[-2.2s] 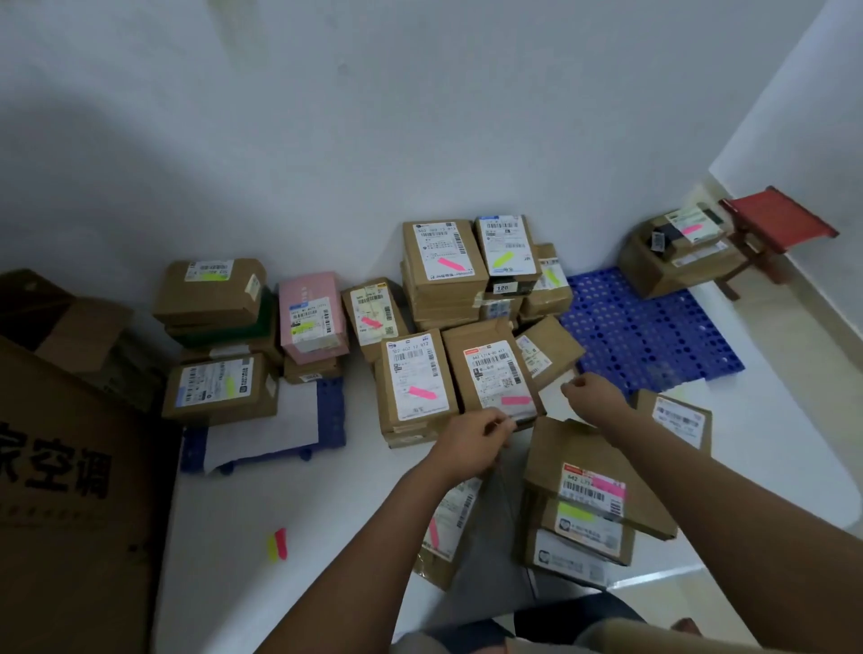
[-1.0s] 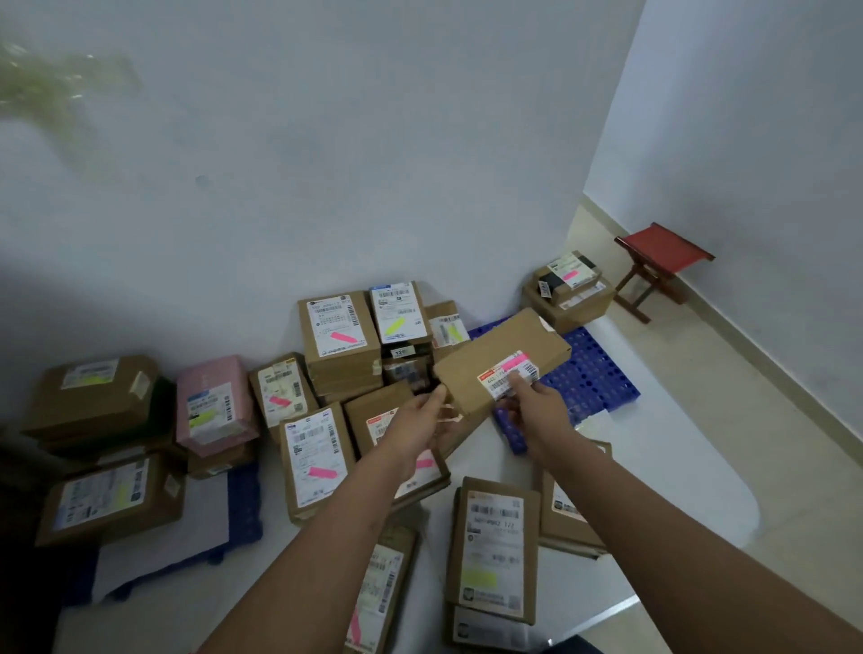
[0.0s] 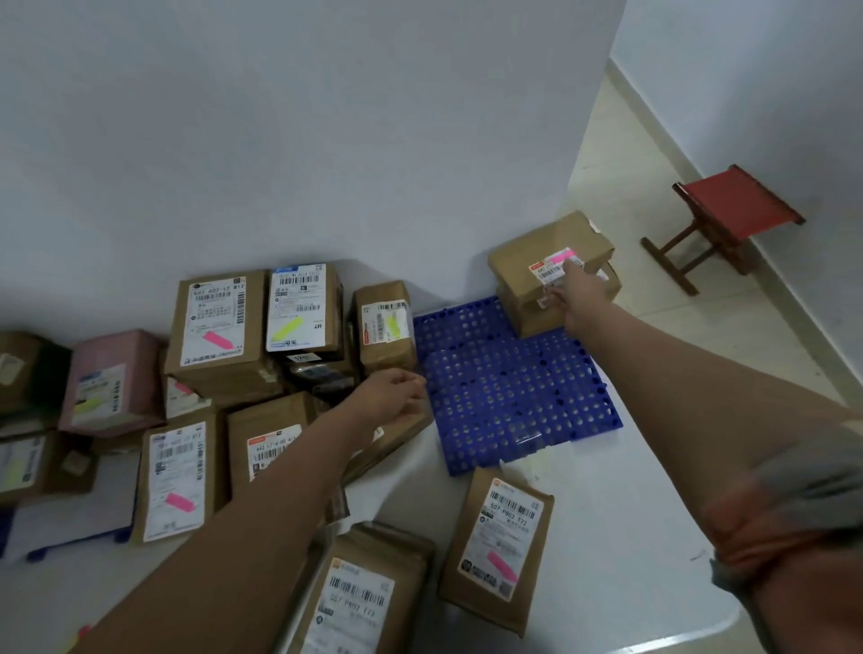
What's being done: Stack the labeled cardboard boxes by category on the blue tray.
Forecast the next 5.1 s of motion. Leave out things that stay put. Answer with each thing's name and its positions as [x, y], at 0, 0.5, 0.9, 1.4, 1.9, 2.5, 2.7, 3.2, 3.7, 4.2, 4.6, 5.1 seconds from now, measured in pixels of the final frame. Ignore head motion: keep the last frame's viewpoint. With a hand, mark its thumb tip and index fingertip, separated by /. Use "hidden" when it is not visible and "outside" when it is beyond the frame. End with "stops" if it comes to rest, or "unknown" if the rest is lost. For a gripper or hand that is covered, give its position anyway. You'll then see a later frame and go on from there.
small cardboard box with pink tag: [498, 545] [498, 545] [495, 551] [518, 530] [500, 498] [466, 390] [458, 350] [452, 320] stops
left hand: [419, 383]/[425, 384] [442, 426]/[447, 430] [487, 529]/[487, 513] [489, 523]/[487, 484] [475, 493]/[464, 450] [395, 416]/[394, 406] [389, 404]/[391, 392] [389, 391]/[389, 378] [342, 401]/[353, 384] [336, 505]/[351, 487] [324, 621]/[344, 590] outside/[308, 541]
right hand: [565, 265]/[554, 275] [571, 379]/[575, 385] [547, 522]/[556, 529] [568, 526]/[546, 533] [508, 508]/[539, 499] [484, 386]/[502, 396] [477, 350]/[489, 359] [482, 339]/[483, 348] [449, 400]/[449, 412] [444, 503]/[442, 507] [432, 587]/[424, 587] [431, 550]/[398, 562]

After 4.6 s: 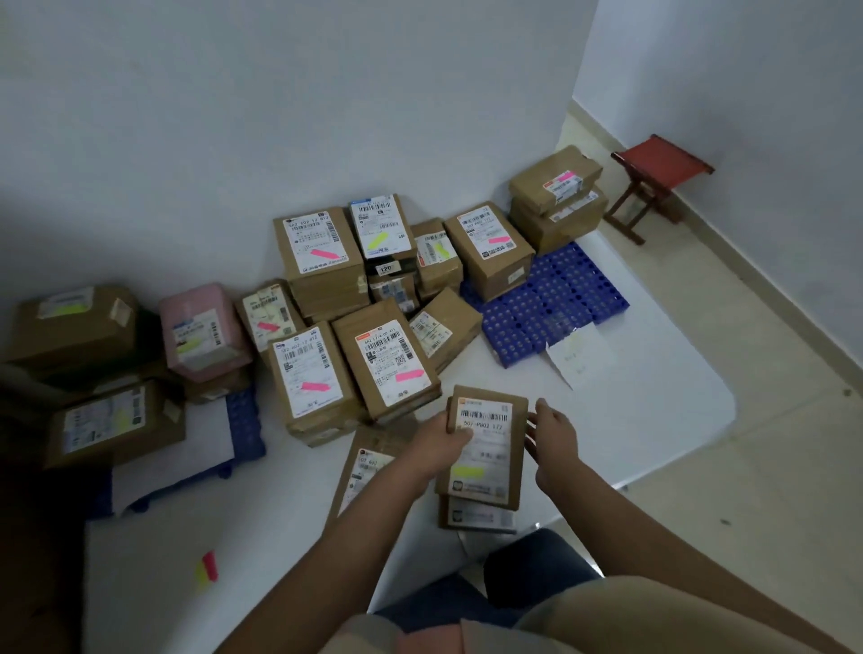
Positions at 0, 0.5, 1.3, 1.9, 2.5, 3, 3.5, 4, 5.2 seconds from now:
cardboard box with yellow tag: [484, 446] [490, 401] [164, 365] [101, 413] stops
cardboard box with white label and pink tag: [310, 373] [310, 373] [310, 373] [310, 373] [310, 373] [310, 373] [271, 354] [447, 281] [570, 152]
left hand: [470, 428]/[473, 414] [488, 426]/[452, 364] [149, 374]/[174, 374] [90, 409]/[85, 422] [152, 414]/[169, 425] [290, 384]/[286, 382] [237, 376]/[239, 370] [302, 286]/[309, 289] [468, 218]/[473, 219]
right hand: [537, 401]/[528, 410] [541, 355]/[520, 368] [341, 275]/[327, 290] [226, 313]/[226, 325] [296, 314]/[288, 325] [335, 355]/[338, 367] [290, 362]/[297, 374] [462, 301]/[461, 313] [570, 156]/[578, 185]

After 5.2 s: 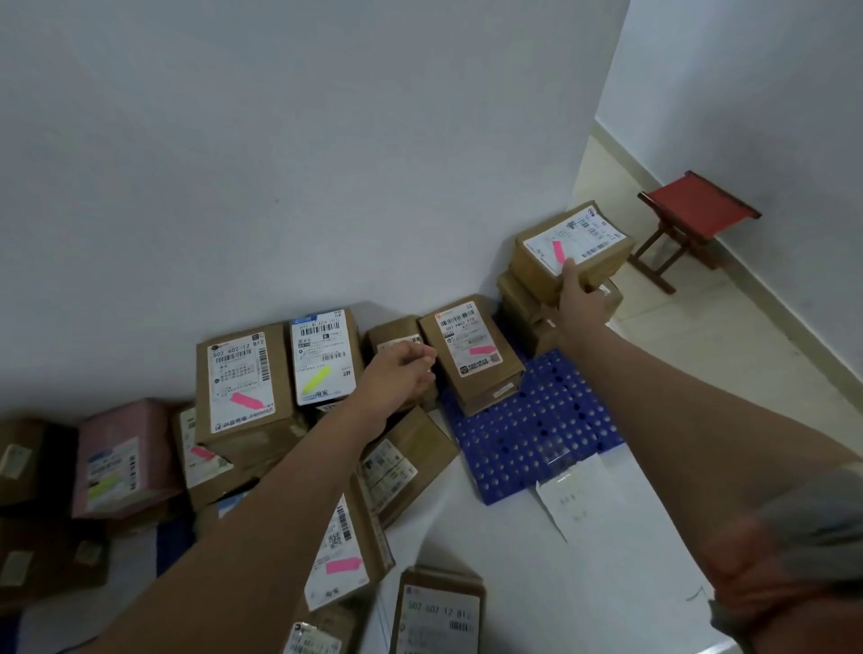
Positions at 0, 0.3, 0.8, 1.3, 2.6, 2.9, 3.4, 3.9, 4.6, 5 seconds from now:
oblong cardboard box with large label and pink tag: [440, 616] [440, 616] [440, 616] [440, 616] [481, 580] [578, 484] [586, 387] [580, 385] [552, 413] [552, 413]
wide cardboard box with red logo and pink tag: [344, 546] [344, 546] [344, 546] [344, 546] [344, 546] [344, 546] [344, 546] [344, 546] [333, 526] [427, 470]
left hand: [428, 357]/[436, 355] [430, 359]/[439, 357] [425, 381]/[435, 379] [400, 609]/[413, 584] [460, 616]/[440, 538] [477, 507]/[470, 471] [483, 451]/[473, 430] [433, 450]/[439, 437] [291, 575]/[296, 539] [308, 494]/[332, 489]
right hand: [569, 262]/[582, 287] [571, 255]/[583, 285] [554, 298]/[571, 314] [491, 572]/[500, 585] [512, 587]/[502, 580] [605, 493]/[599, 510] [600, 398]/[597, 404] [569, 425]/[576, 441] [331, 544]/[364, 544] [435, 518]/[426, 515]

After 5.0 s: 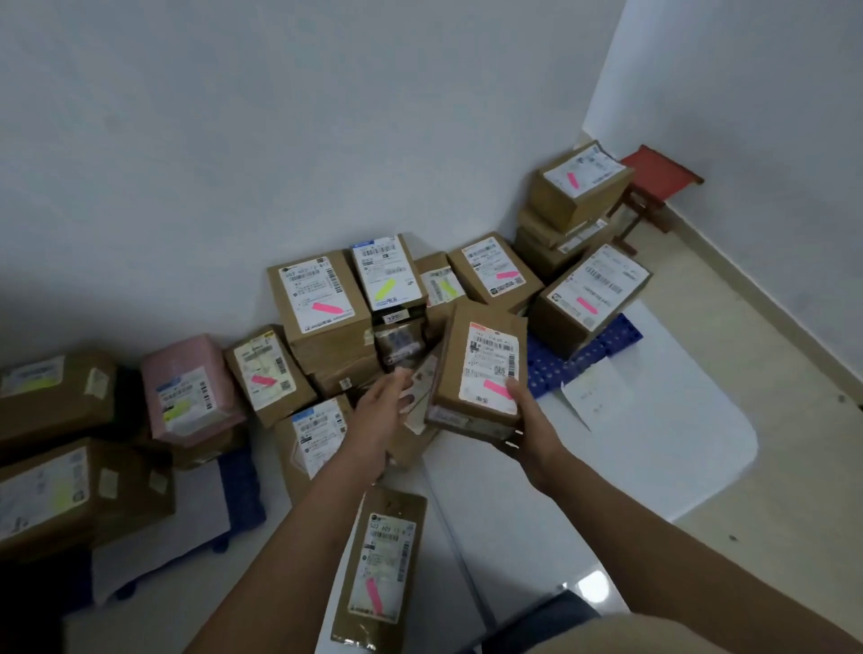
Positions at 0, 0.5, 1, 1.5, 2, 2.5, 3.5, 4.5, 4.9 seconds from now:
wide cardboard box with red logo and pink tag: [479, 369] [625, 277] [606, 246] stops
narrow taped cardboard box with pink tag: [380, 569] [380, 569] [380, 569] [380, 569] [392, 559] [417, 538] [510, 305] [495, 268] [496, 268]
left hand: [403, 370]/[414, 374] [502, 326]/[503, 329] [517, 321]/[517, 323] [378, 426]/[385, 426] [363, 554]/[351, 549] [386, 543]/[373, 542] [506, 321]/[502, 324] [503, 279]/[497, 298] [450, 278]/[453, 286]
right hand: [508, 381]/[493, 391] [640, 279]/[639, 311] [637, 261]/[633, 273] [517, 372]/[516, 377] [416, 544]/[427, 554] [427, 520]/[418, 544] [533, 290]/[561, 278] [526, 271]/[537, 238] [464, 276]/[474, 237]

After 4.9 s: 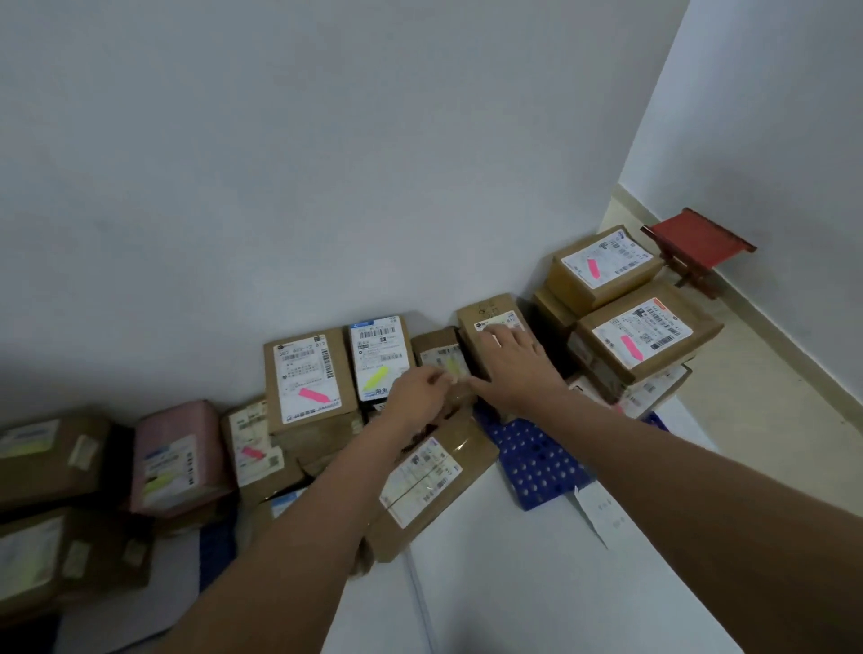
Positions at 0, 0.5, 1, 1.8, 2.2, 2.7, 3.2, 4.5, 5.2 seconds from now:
black box with blue-white label and yellow tag: [380, 357] [380, 357] [385, 357] [161, 428] [123, 473] [129, 460] stops
thick cardboard box with pink tag: [310, 384] [310, 384] [310, 384] [310, 384] [310, 384] [310, 384] [310, 384] [308, 381] [380, 379]
left hand: [446, 370]/[451, 377] [262, 410]/[280, 404] [243, 414]/[261, 405] [153, 494]/[165, 478] [63, 545]/[72, 527] [73, 527]/[76, 504] [84, 509]/[89, 485] [209, 458]/[221, 436] [305, 434]/[315, 416]
right hand: [460, 373]/[476, 327] [353, 390]/[396, 340] [364, 393]/[400, 349] [150, 485]/[187, 409] [97, 522]/[145, 454] [119, 490]/[159, 426] [144, 474]/[182, 429] [237, 414]/[302, 352] [335, 429]/[386, 376]

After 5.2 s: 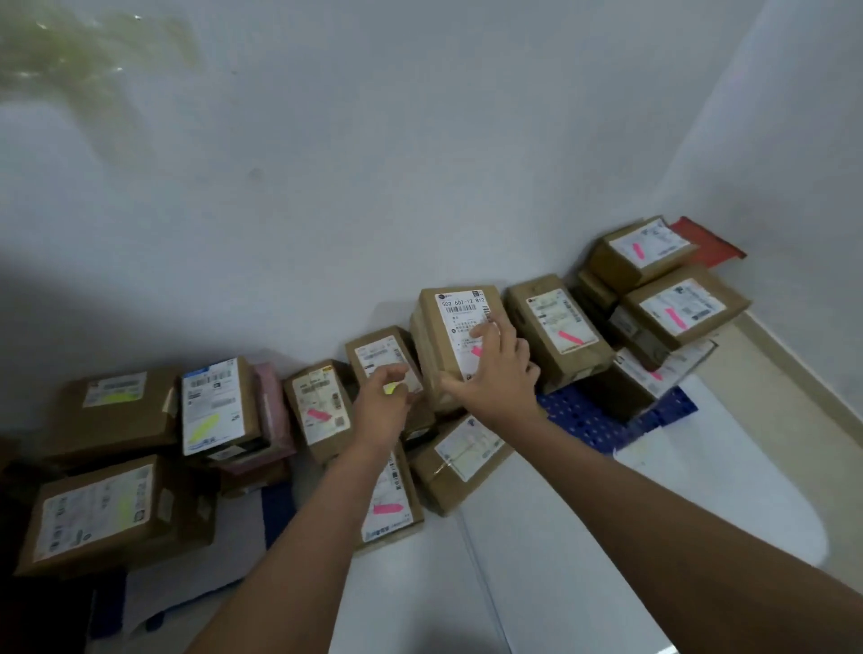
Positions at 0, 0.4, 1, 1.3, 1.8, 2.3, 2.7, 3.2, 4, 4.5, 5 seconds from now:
thick cardboard box with pink tag: [462, 340] [585, 314] [573, 288] [568, 288] [580, 289] stops
square cardboard box with diamond mark and pink tag: [384, 499] [384, 499] [384, 499] [384, 499] [384, 499] [377, 492] [378, 490] [366, 532] [361, 527] [364, 515] [529, 450]
left hand: [399, 385]/[411, 368] [502, 364]/[512, 351] [512, 347]/[512, 334] [503, 346]/[506, 335] [363, 447]/[364, 434] [343, 500]/[321, 501] [350, 501]/[335, 491] [325, 524]/[323, 524] [333, 526]/[322, 507] [341, 531]/[314, 492] [508, 456]/[476, 433]
right hand: [440, 375]/[476, 333] [568, 340]/[602, 305] [567, 305]/[583, 274] [560, 300]/[580, 263] [464, 379]/[474, 333] [397, 496]/[412, 479] [382, 491]/[403, 474] [386, 517]/[398, 515] [374, 511]/[392, 485] [392, 475]/[392, 480] [593, 455]/[563, 472]

